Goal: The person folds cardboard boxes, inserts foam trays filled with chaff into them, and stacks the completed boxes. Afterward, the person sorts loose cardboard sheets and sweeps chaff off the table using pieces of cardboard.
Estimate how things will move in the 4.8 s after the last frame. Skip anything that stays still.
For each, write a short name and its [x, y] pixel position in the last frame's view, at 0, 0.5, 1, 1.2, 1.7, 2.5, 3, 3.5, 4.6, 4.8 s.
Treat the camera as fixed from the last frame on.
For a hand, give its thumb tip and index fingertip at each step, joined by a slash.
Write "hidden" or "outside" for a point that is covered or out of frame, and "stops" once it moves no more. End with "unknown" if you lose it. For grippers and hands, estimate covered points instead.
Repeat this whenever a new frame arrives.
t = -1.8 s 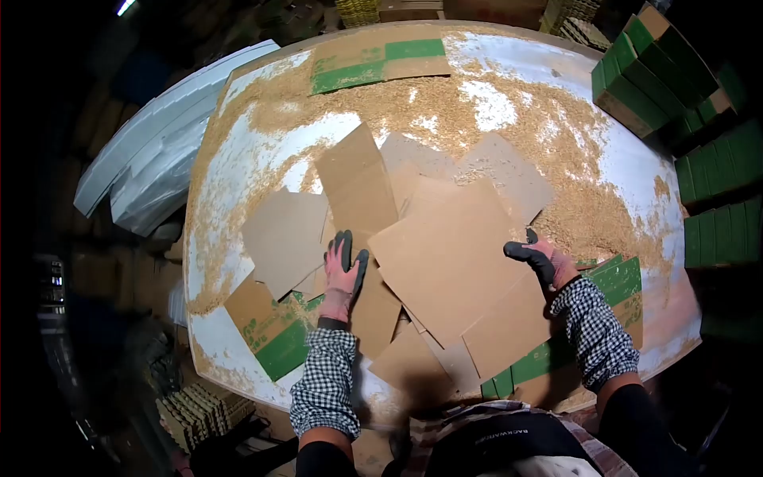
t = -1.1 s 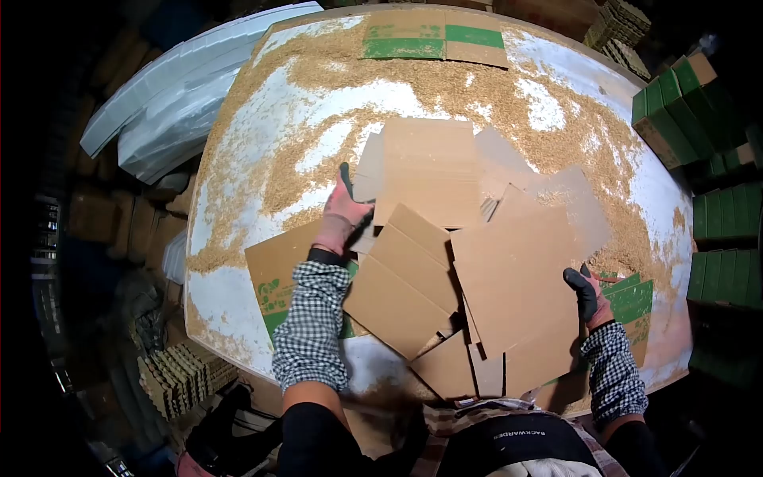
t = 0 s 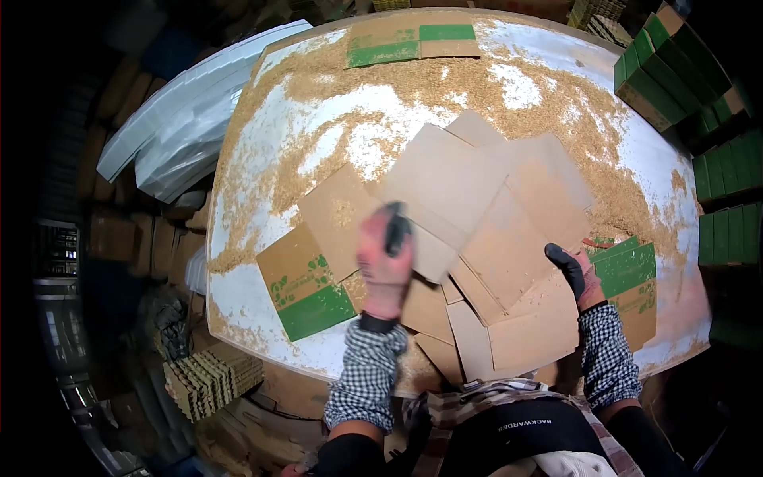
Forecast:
stack of plain cardboard sheets: [489, 256] [484, 255] [477, 247] [535, 232] [619, 424] [525, 420] [528, 408] [552, 417] [559, 377] [559, 377]
left hand: [411, 238]/[389, 214] [327, 212]/[315, 203] [508, 282]/[521, 266] [600, 322]/[605, 307] outside [512, 441]/[522, 442] [506, 433]/[517, 428] [541, 436]/[553, 440] [433, 427]/[441, 410] [407, 437]/[417, 421]
right hand: [550, 251]/[555, 237] [548, 245]/[534, 243] [565, 256]/[544, 245] [628, 292]/[617, 279] [610, 471]/[613, 462] [512, 451]/[510, 446] [515, 439]/[515, 434] [535, 451]/[531, 445] [491, 416]/[484, 412] [456, 413]/[451, 407]

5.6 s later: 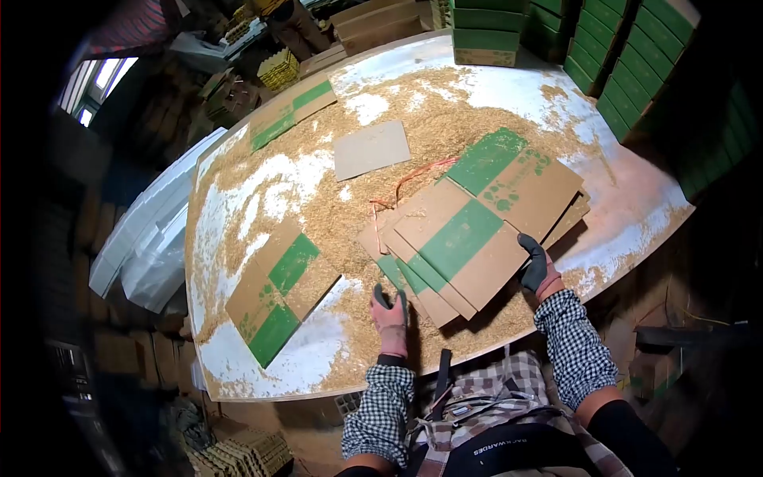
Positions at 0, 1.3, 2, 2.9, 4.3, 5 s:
stack of flattened green-and-brown boxes: [483, 221] [542, 182] [661, 361] [716, 330] hidden hidden
flattened green-and-brown box: [280, 292] [268, 274] [502, 156] [615, 210] [395, 66] [576, 134]
small plain cardboard sheet: [371, 149] [371, 149] [371, 149] [371, 149] [338, 233] [337, 352]
left hand: [408, 292]/[394, 285] [272, 321]/[263, 294] [548, 284]/[554, 256] [627, 246]/[624, 225] [326, 262]/[312, 251] [370, 415]/[353, 414]
right hand: [524, 239]/[511, 235] [562, 180]/[577, 176] [642, 401]/[643, 391] [629, 314]/[638, 262] [425, 78]/[418, 71] [604, 175]/[594, 154]

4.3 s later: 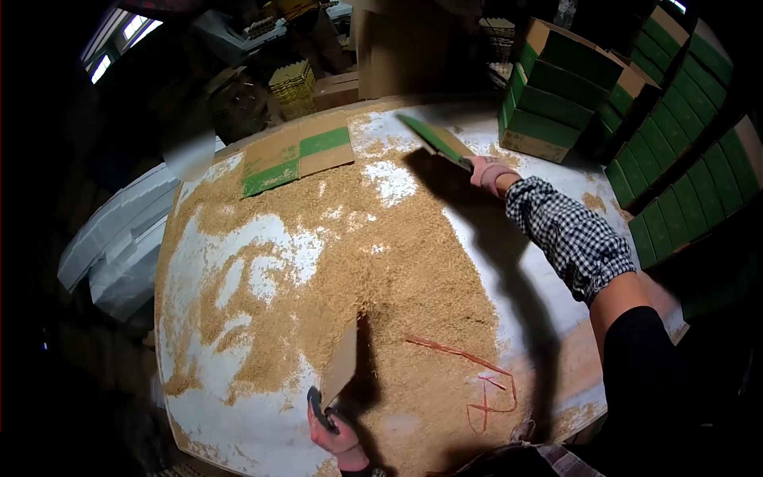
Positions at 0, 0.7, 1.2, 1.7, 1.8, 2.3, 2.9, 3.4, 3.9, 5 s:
flattened green-and-brown box: [439, 143] [623, 287] [509, 424] [419, 453] [350, 463] [335, 288] [121, 362] [162, 408] [262, 455] [144, 348]
small plain cardboard sheet: [341, 364] outside outside outside outside outside outside outside outside [155, 465]
red string: [479, 376] [479, 376] [479, 376] [376, 475] outside outside hidden hidden hidden hidden
loose chaff: [387, 292] [387, 292] [333, 415] [319, 413] [289, 419] [172, 419] [166, 424] [155, 424] [175, 415] [145, 316]
left hand: [330, 412]/[314, 395] outside outside outside outside outside outside outside outside [141, 434]/[139, 427]
right hand: [477, 179]/[468, 161] [631, 335]/[629, 309] [556, 422]/[549, 416] [460, 466]/[454, 466] [371, 474]/[365, 476] [330, 287]/[327, 260] [138, 373]/[135, 364] [187, 451]/[176, 425] outside/[283, 474] [154, 352]/[152, 352]

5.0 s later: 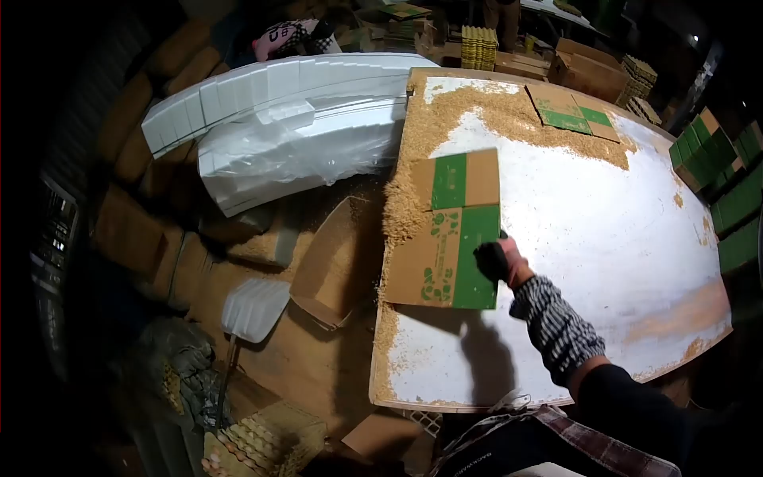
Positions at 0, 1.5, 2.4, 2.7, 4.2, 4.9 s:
flattened green-and-brown box: [447, 229] [639, 209] [643, 200] [646, 200] [647, 201] [641, 204]
flattened green-and-brown box: [572, 112] [572, 112] [572, 112] [584, 123] [582, 127] [483, 72]
small plain cardboard sheet: [381, 438] [360, 226] [576, 106] [577, 104] [571, 110] hidden
loose chaff: [411, 191] [645, 156] [645, 156] [645, 156] [645, 156] [591, 145]
left hand: [377, 383]/[371, 368] [368, 249]/[359, 229] [577, 131]/[572, 121] [575, 130]/[571, 114] [571, 138]/[577, 120] [466, 53]/[467, 43]
right hand: [489, 235]/[488, 233] [654, 231]/[653, 229] [659, 221]/[657, 218] stops

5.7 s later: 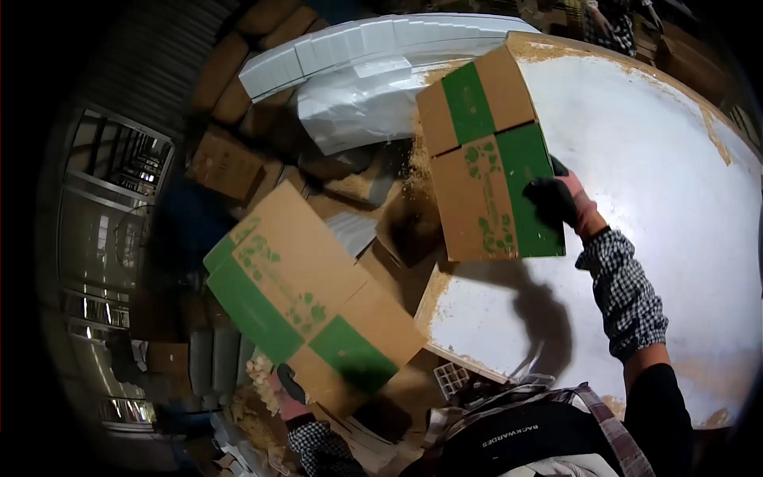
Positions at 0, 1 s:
flattened green-and-brown box: [489, 161] [739, 297]
flattened green-and-brown box: [312, 304] [735, 304]
right hand: [534, 180]/[526, 163] [711, 341]/[712, 329]

